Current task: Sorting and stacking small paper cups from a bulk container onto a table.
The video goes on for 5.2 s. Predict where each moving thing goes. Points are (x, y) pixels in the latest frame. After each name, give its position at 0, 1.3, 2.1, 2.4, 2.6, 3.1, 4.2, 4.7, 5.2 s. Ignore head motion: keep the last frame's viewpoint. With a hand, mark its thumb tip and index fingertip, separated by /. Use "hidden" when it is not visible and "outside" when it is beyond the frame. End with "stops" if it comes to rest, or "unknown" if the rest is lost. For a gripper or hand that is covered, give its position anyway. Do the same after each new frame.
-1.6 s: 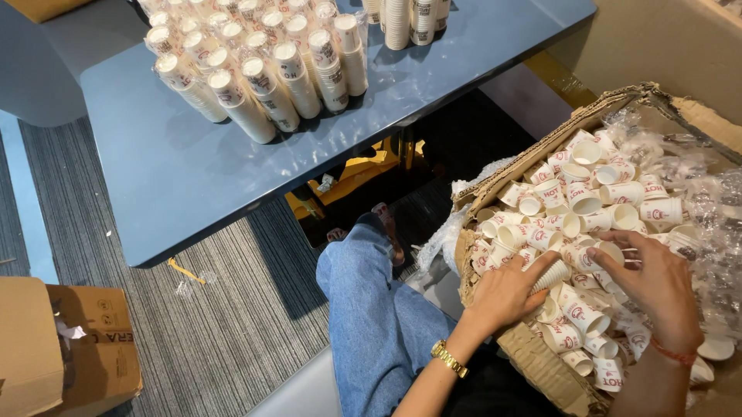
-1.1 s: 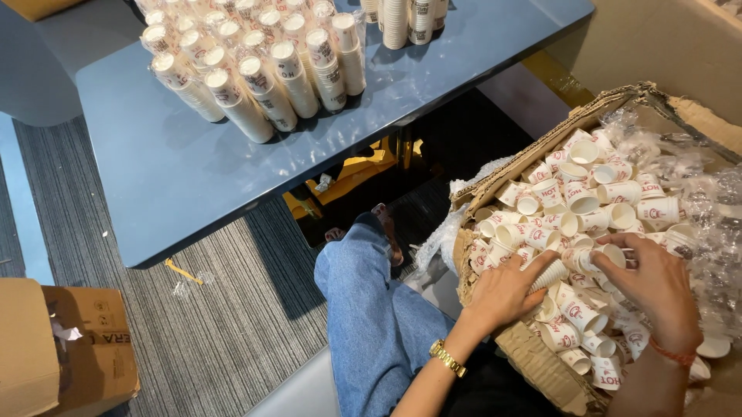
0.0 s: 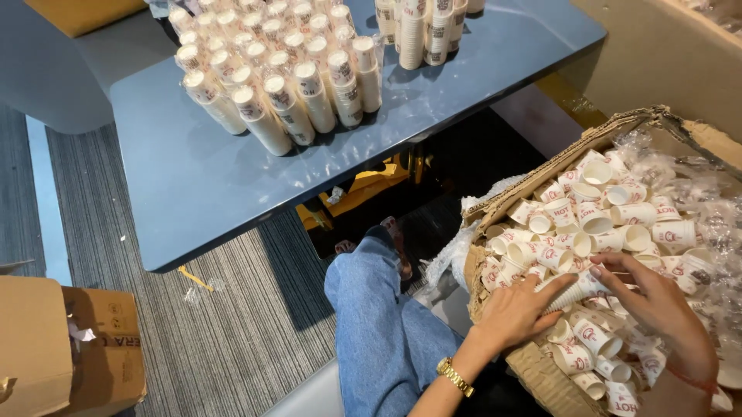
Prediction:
right hand: (602, 275)/(598, 258) (586, 276)/(605, 260) (602, 257)/(613, 269) (605, 258)/(611, 256) (600, 262)/(613, 260) (603, 260)/(626, 272) (589, 282)/(586, 261) (590, 267)/(618, 244) (604, 258)/(600, 259)

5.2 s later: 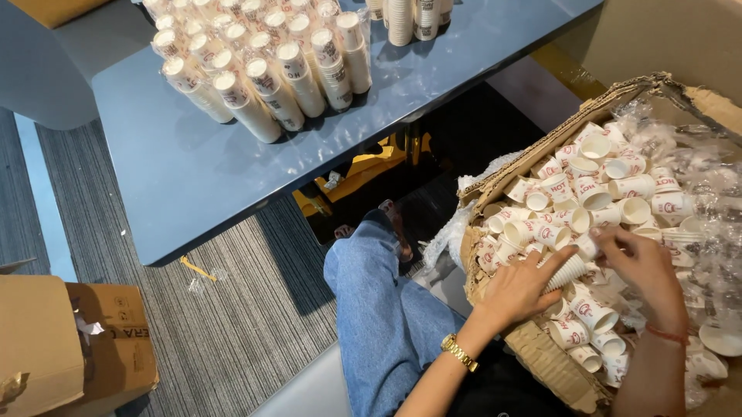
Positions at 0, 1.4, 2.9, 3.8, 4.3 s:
stack of nested paper cups: (565, 271) (539, 245) (558, 262) (552, 269) (558, 271)
left hand: (562, 294)/(575, 243) (553, 258)/(528, 215) (563, 281)/(556, 231) (561, 285)/(549, 237) (562, 290)/(558, 240)
right hand: (598, 235)/(595, 236) (591, 233)/(588, 231) (572, 244)/(591, 226) (575, 243)/(576, 249) (577, 249)/(578, 275)

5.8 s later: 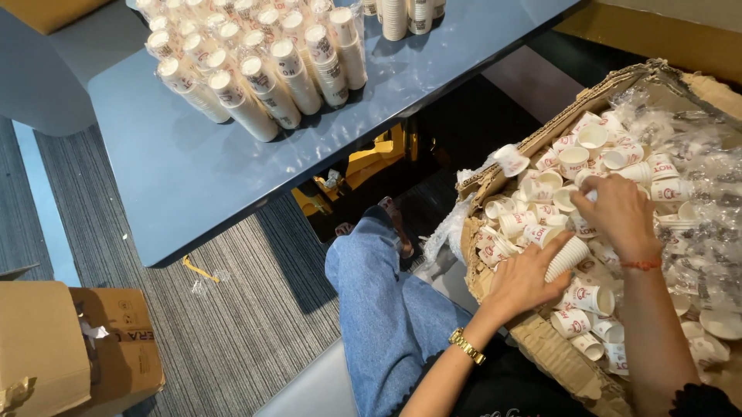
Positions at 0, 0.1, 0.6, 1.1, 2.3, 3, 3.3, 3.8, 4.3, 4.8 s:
right hand: (573, 193)/(583, 190) (580, 214)/(592, 212) (588, 249)/(591, 218) (592, 258)/(582, 215) (615, 223)/(617, 228) (592, 367)/(580, 346) (572, 361)/(555, 342) (588, 236)/(582, 220) (575, 264)/(575, 246) (564, 258)/(570, 244)

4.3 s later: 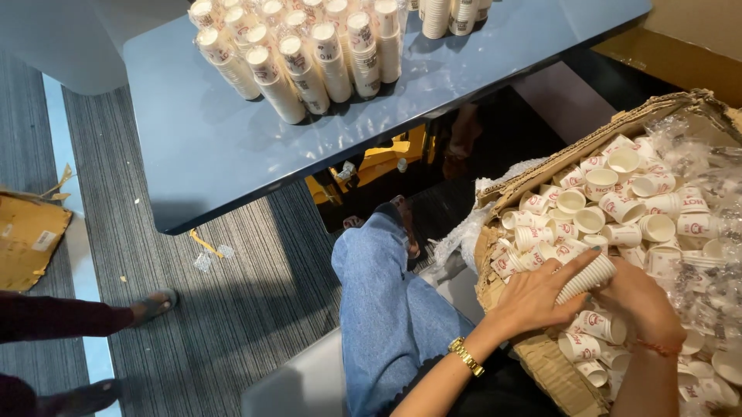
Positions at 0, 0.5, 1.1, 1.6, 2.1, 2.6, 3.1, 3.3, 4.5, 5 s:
stack of nested paper cups: (586, 279) (582, 272) (589, 250) (571, 240) (605, 271) (606, 276) (605, 279) (607, 282) (587, 269) (586, 267)
white paper cup with red print: hidden hidden hidden hidden hidden hidden hidden hidden (611, 242) (628, 248)
left hand: (583, 297)/(595, 248) (582, 299)/(588, 248) (596, 282)/(591, 226) (577, 259)/(575, 207) (603, 287)/(614, 238) (603, 294)/(618, 244) (600, 302)/(617, 251) (602, 300)/(614, 251) (589, 292)/(605, 241) (577, 288)/(602, 242)
right hand: (588, 291)/(590, 272) (577, 283)/(584, 269) (603, 266)/(614, 239) (622, 256)/(623, 237) (642, 297)/(651, 270) (630, 287)/(640, 276) (603, 291)/(614, 267) (599, 284)/(606, 269) (593, 269)/(626, 251) (643, 253)/(629, 255)

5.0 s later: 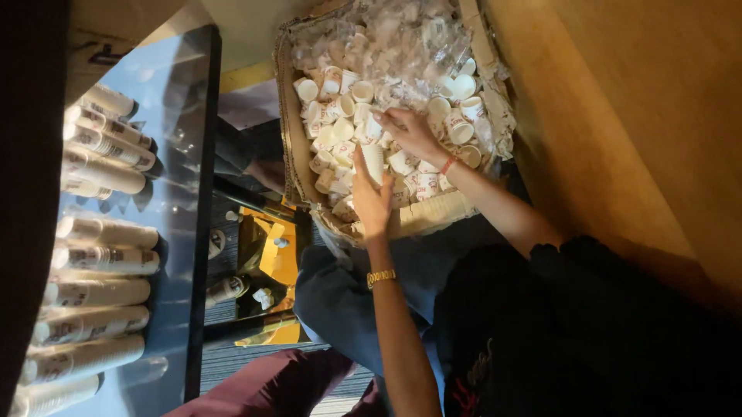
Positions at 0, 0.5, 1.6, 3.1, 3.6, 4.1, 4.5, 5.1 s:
white paper cup with red print: (373, 125) (370, 136) (373, 141) (376, 140) (377, 142) (380, 146) stops
left hand: (389, 175)/(353, 146) (391, 177)/(358, 148) (390, 179)/(355, 151) (390, 181)/(357, 151) (392, 182)/(358, 153) (394, 181)/(360, 155) stops
right hand: (377, 118)/(383, 125) (377, 129)/(376, 128) (381, 135)/(380, 135) (383, 129)/(394, 144) (385, 132)/(390, 140) (387, 135)/(391, 141) stops

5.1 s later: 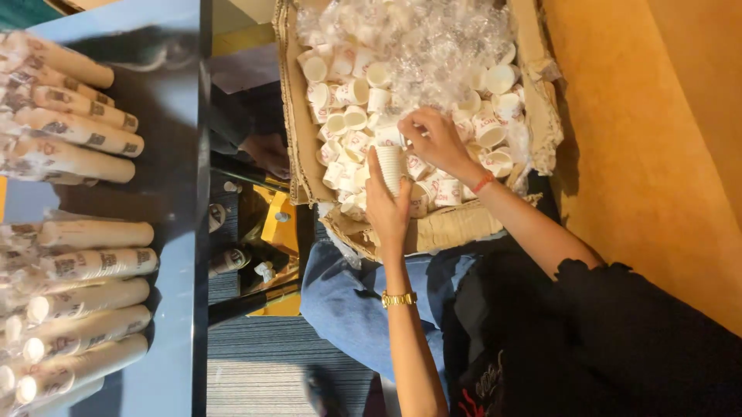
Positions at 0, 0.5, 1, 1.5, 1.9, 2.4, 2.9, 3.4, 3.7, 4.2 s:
right hand: (400, 125)/(403, 128) (404, 127)/(407, 128) (397, 140)/(399, 134) (397, 138)/(398, 132) (404, 127)/(405, 122) (408, 120)/(408, 118) (415, 116)/(414, 121) (413, 117)/(412, 122) (414, 118)/(414, 122) (400, 125)/(404, 115)

